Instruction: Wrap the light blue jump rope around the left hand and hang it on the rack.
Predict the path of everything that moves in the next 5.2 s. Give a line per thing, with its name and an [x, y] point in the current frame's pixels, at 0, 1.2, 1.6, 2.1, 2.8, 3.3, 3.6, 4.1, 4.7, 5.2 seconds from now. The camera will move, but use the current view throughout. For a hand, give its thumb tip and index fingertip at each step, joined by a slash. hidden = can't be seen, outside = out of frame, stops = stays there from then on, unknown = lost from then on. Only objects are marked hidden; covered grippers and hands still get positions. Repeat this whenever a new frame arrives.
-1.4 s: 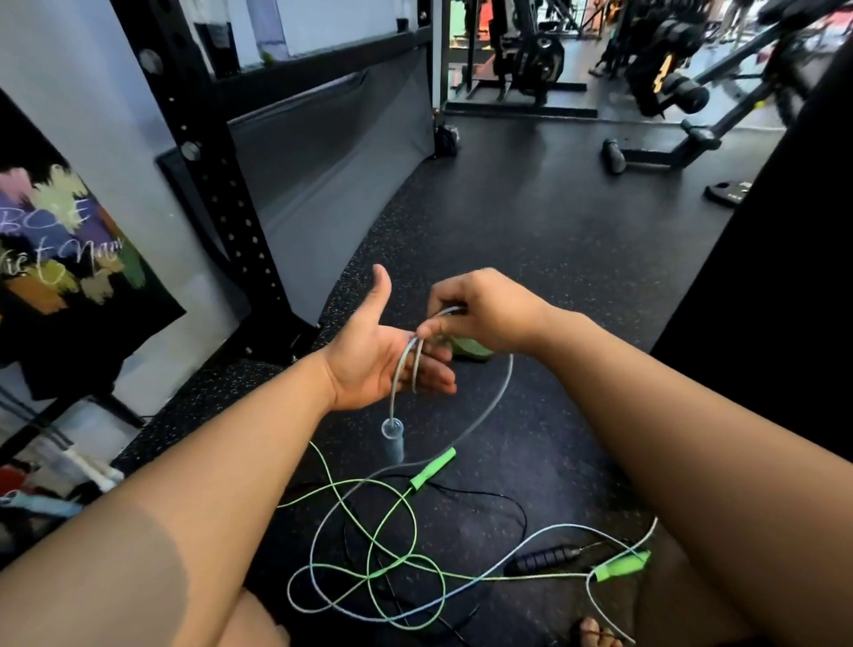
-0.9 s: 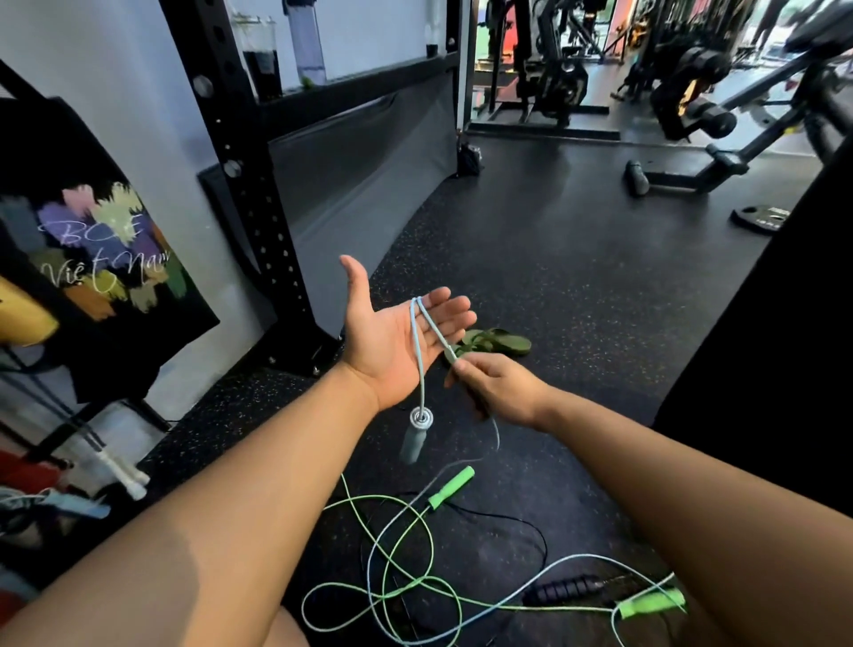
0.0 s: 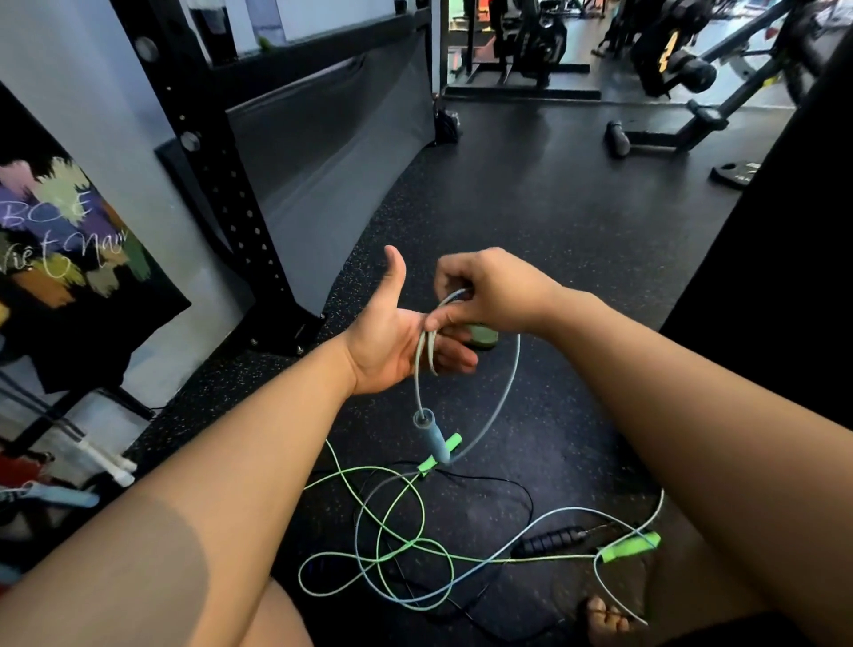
light blue jump rope: [428, 340] [409, 323] [412, 335] [380, 286] [409, 348] [395, 307] [375, 291] [412, 352] [387, 296] [357, 301]
left hand: [390, 248]/[473, 348] [375, 247]/[456, 330] [371, 238]/[435, 340] [278, 223]/[405, 252] [402, 258]/[438, 366] [297, 217]/[400, 282] [282, 224]/[391, 261] [385, 258]/[465, 354] [282, 221]/[399, 271] [299, 233]/[389, 279]
right hand: [426, 318]/[456, 302] [421, 313]/[435, 319] [440, 303]/[452, 313] [415, 349]/[416, 378] [422, 316]/[449, 304] [427, 316]/[433, 345] [425, 375]/[431, 394] [408, 323]/[437, 332] [426, 352]/[448, 390] [404, 330]/[431, 366]

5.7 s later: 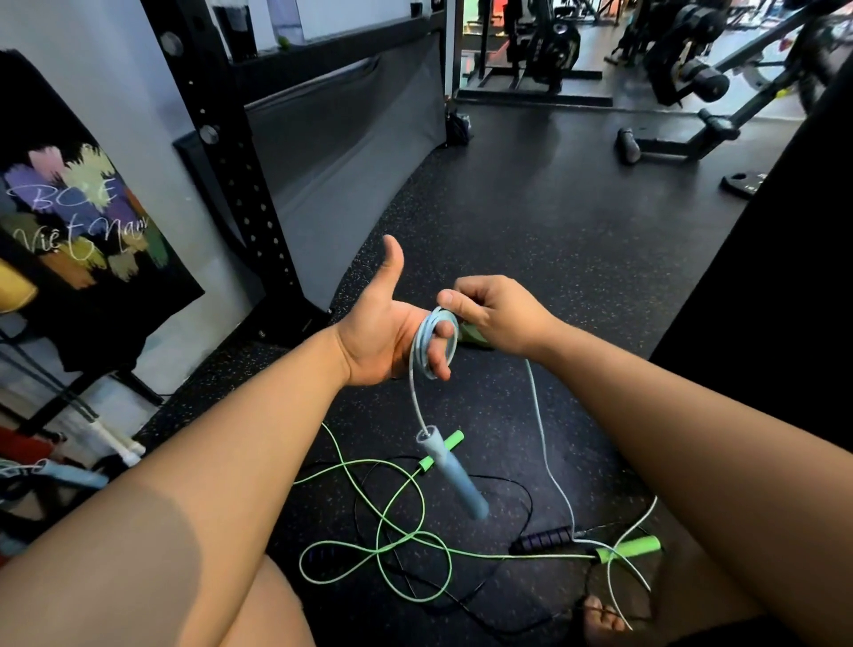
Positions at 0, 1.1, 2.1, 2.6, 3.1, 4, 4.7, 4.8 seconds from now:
light blue jump rope: [426, 336] [419, 354] [376, 296] [426, 377] [415, 303] [447, 343] [411, 284] [406, 284]
left hand: [393, 239]/[448, 341] [410, 257]/[460, 364] [329, 235]/[409, 284] [412, 289]/[458, 381] [344, 246]/[424, 279] [442, 277]/[474, 353] [338, 237]/[416, 258] [339, 238]/[416, 257]
right hand: [439, 294]/[467, 319] [427, 318]/[448, 322] [431, 342]/[439, 365] [436, 341]/[454, 340] [440, 329]/[444, 352] [451, 323]/[472, 319] [453, 318]/[458, 340] [444, 332]/[447, 343]

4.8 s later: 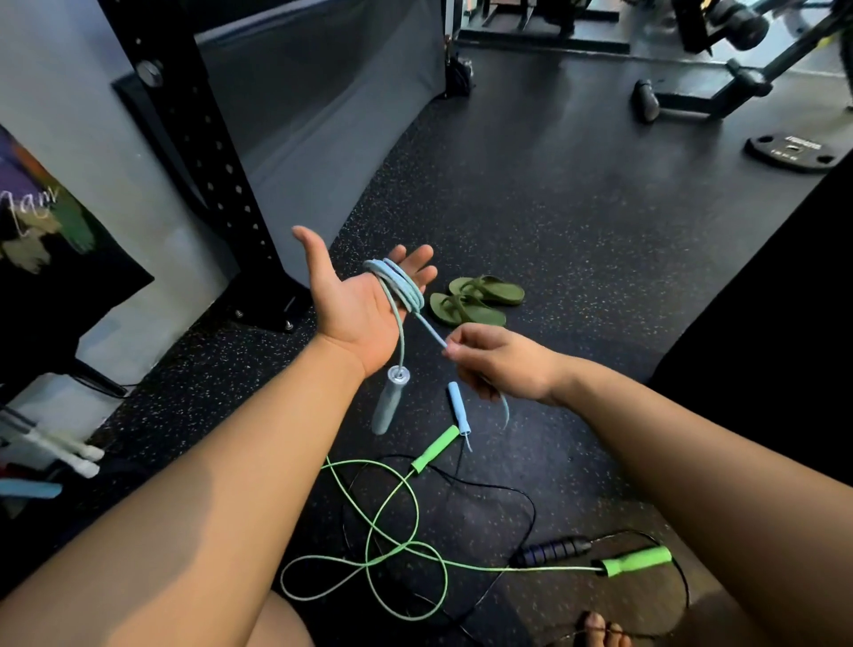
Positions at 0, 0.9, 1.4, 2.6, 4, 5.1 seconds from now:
light blue jump rope: [399, 285] [442, 338] [403, 303] [415, 302] [445, 348] [90, 353]
left hand: [307, 226]/[412, 249] [380, 239]/[451, 337] [339, 235]/[418, 276] [328, 226]/[430, 270] [411, 244]/[430, 338] [140, 231]/[208, 324]
right hand: [447, 346]/[451, 360] [472, 299]/[480, 335] [449, 377]/[450, 396] [453, 373]/[457, 392] [459, 310]/[431, 344] [199, 334]/[199, 332]

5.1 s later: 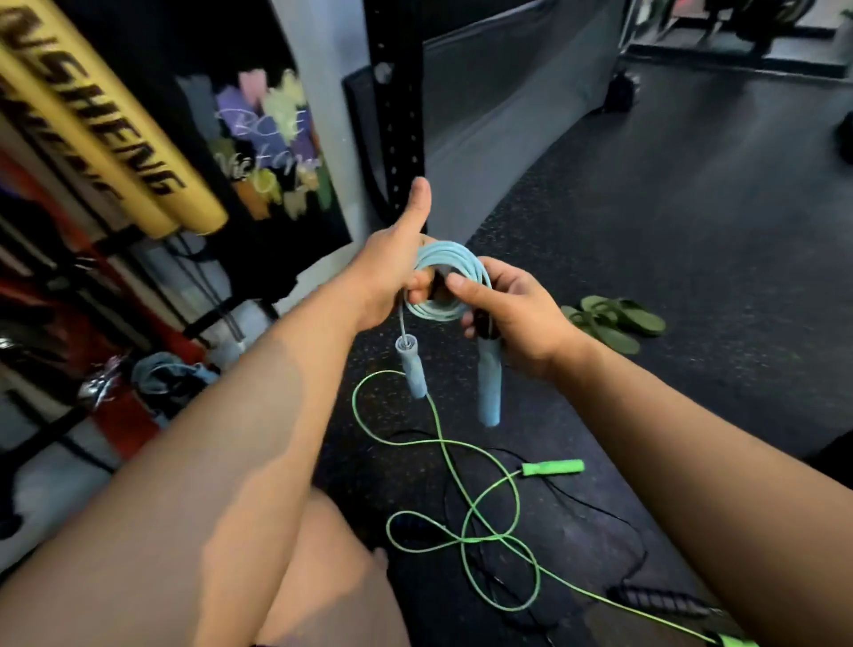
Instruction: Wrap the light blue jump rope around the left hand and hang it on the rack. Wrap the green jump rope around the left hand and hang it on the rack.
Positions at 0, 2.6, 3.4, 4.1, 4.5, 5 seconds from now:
light blue jump rope: [446, 273] [154, 378] [192, 387] stops
left hand: [425, 195]/[444, 280] [146, 382]/[143, 392] [300, 376]/[289, 384] [476, 494]/[464, 491] [499, 502]/[490, 485] [499, 470]/[503, 457]
right hand: [442, 285]/[437, 285] [174, 361]/[179, 366] [352, 401]/[353, 408] [527, 506]/[529, 518] [520, 514]/[522, 523] [511, 492]/[517, 494]

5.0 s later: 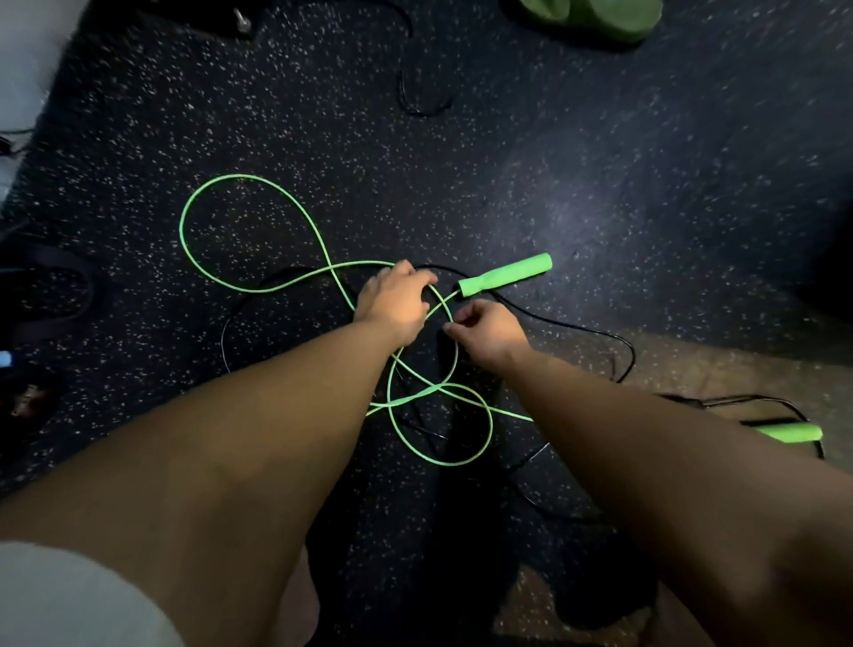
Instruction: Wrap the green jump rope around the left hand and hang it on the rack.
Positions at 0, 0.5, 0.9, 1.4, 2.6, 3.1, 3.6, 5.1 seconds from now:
green jump rope: [413, 367] [426, 341] [436, 333] [516, 348] hidden hidden hidden hidden
left hand: [427, 300]/[431, 278] [443, 301]/[443, 292] [449, 275]/[449, 268] outside unknown
right hand: [447, 328]/[457, 327] [490, 278]/[498, 284] [507, 248]/[513, 253] [519, 208]/[500, 258] unknown

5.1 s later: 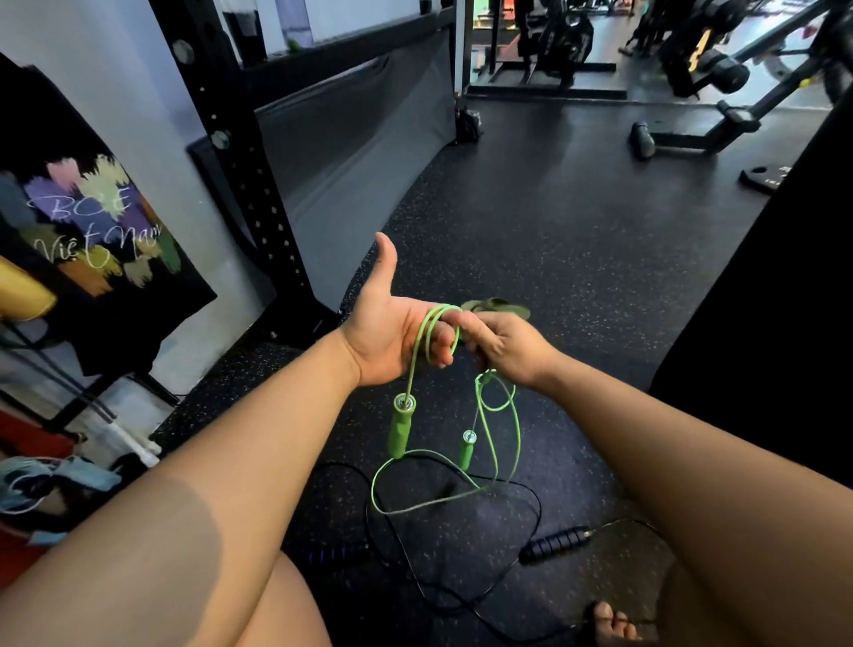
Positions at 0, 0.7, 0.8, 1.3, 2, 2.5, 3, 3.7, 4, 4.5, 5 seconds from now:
green jump rope: [440, 354] [401, 334] [406, 349] [424, 359] [406, 314] [382, 309] [425, 353] [413, 331] [394, 303] [385, 330] [431, 355]
left hand: [387, 233]/[465, 328] [345, 236]/[413, 280] [372, 246]/[431, 301] [414, 265]/[444, 366] [321, 216]/[409, 289] [312, 231]/[400, 265] [426, 281]/[441, 378] [350, 237]/[444, 309] [315, 233]/[425, 272] [371, 253]/[410, 306] [388, 251]/[442, 361]
right hand: [455, 316]/[473, 350] [422, 355]/[432, 368] [421, 342]/[425, 352] [433, 330]/[445, 339] [410, 374]/[433, 391] [446, 402]/[439, 415] [448, 331]/[439, 331] [443, 358]/[452, 369] [443, 372]/[463, 396] [455, 343]/[442, 348] [467, 297]/[469, 320]

